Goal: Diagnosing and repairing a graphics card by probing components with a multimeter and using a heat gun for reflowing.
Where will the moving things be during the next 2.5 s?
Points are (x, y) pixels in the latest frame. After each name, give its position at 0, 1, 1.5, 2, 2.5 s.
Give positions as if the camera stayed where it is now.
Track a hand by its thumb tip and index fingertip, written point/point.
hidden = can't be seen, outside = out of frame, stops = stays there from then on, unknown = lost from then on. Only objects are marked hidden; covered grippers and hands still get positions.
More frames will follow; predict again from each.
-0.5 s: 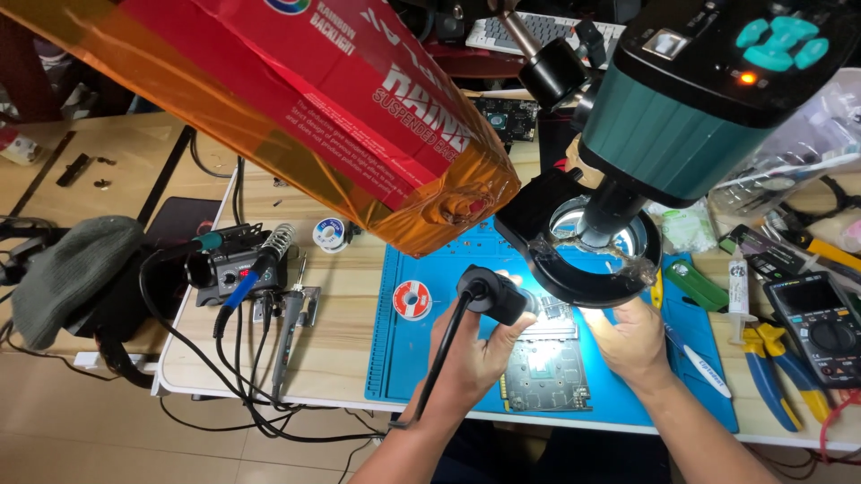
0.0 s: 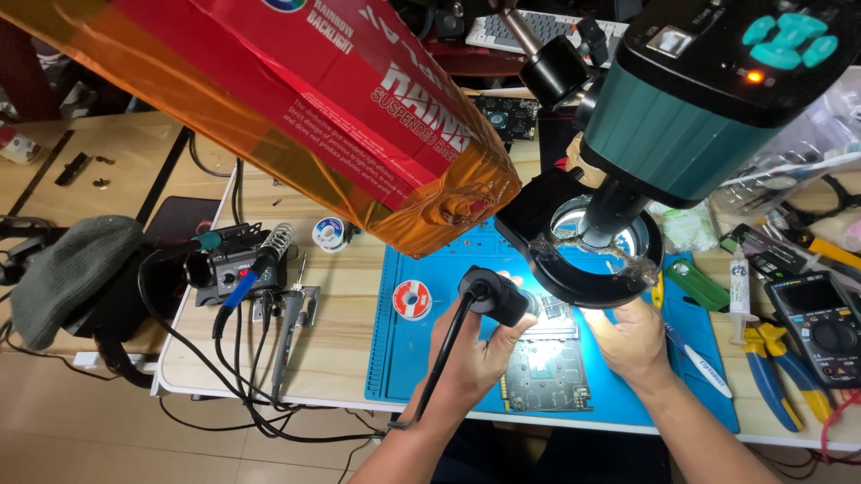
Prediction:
right hand: (580, 299)/(582, 277) (578, 299)/(579, 279) (579, 294)/(599, 303) stops

